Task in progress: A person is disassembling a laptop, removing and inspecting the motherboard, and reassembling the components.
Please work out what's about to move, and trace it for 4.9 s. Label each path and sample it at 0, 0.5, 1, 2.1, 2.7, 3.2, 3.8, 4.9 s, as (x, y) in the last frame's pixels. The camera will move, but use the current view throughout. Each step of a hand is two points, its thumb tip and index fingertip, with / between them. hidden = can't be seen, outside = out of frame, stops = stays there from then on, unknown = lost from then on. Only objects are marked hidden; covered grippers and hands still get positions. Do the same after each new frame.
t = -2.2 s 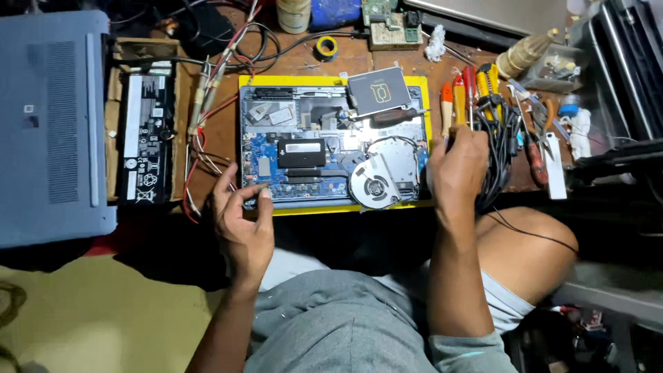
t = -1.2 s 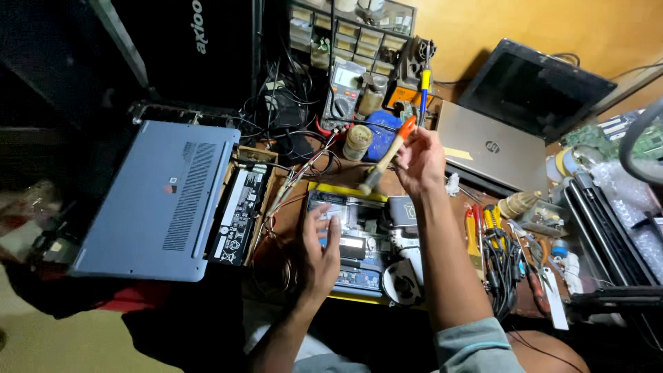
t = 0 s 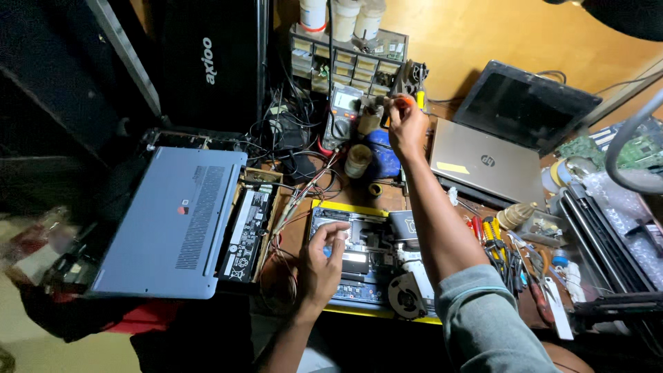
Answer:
wooden paintbrush with orange handle tip: (399, 104) (425, 126) (390, 298) (399, 292) (368, 297) (367, 295) (388, 297) (375, 306)
left hand: (340, 234)/(348, 227) (316, 285)/(313, 271) (321, 306)/(320, 293) (336, 298)/(339, 290) (335, 301)/(337, 295) (340, 299)/(340, 294) (332, 295)/(331, 295) (332, 294)/(334, 293)
right hand: (388, 101)/(390, 98) (447, 125)/(433, 125) (377, 292)/(385, 287) (390, 284)/(395, 278) (344, 293)/(355, 290) (354, 299)/(356, 294) (385, 299)/(383, 272) (360, 295)/(355, 283)

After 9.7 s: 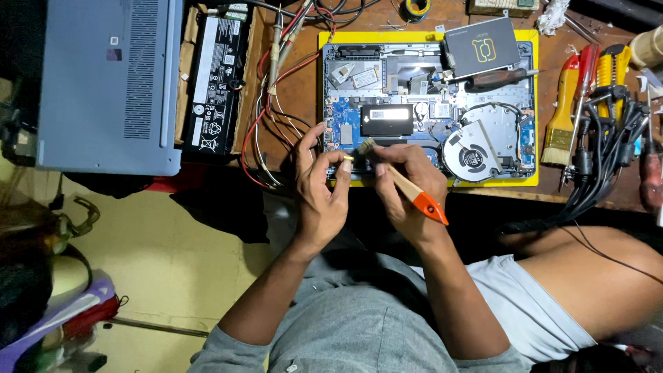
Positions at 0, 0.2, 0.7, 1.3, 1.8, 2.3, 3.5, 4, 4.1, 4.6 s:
wooden paintbrush with orange handle tip: (403, 183) (400, 190) (393, 191) (392, 189) (389, 191) (396, 191) (548, 124) stops
crumpled white tissue wad: (553, 15) (553, 15) (553, 15) (553, 15) (553, 15) (553, 15) (553, 15) (543, 14) (549, 11) (442, 121)
left hand: (344, 165)/(348, 163) (343, 165)/(347, 164) (340, 166)/(346, 164) (342, 165)/(345, 163) (340, 167)/(343, 163) (340, 166)/(345, 163) (367, 158)/(356, 140) (358, 167)/(351, 151) (358, 171)/(353, 155) (346, 175)/(345, 161)
right hand: (383, 166)/(378, 150) (373, 173)/(369, 161) (368, 174)/(363, 160) (368, 172)/(365, 156) (365, 175)/(360, 160) (372, 173)/(368, 157) (568, 94)/(597, 100) (541, 16)/(545, 11) (564, 13)/(554, 11) (453, 113)/(465, 110)

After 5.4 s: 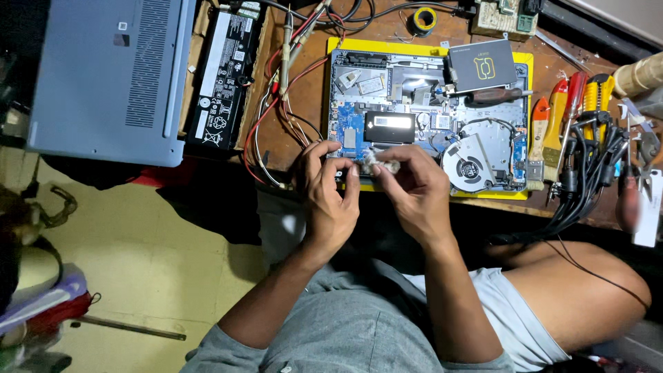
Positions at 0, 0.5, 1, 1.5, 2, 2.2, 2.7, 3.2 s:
crumpled white tissue wad: (377, 163) (366, 166) (366, 162) (371, 163) (404, 151) (430, 144) (585, 116) (614, 131)
left hand: (353, 167)/(351, 170) (352, 168)/(351, 170) (352, 169)/(353, 173) (351, 169)/(351, 172) (353, 167)/(353, 171) (353, 167)/(353, 171) (357, 163)/(361, 160) (343, 158)/(350, 168)
right hand: (375, 165)/(378, 153) (366, 166)/(363, 160) (374, 167)/(370, 159) (377, 168)/(374, 164) (406, 155)/(404, 148) (439, 146)/(436, 136) (547, 139)/(600, 111) (555, 141)/(546, 137)

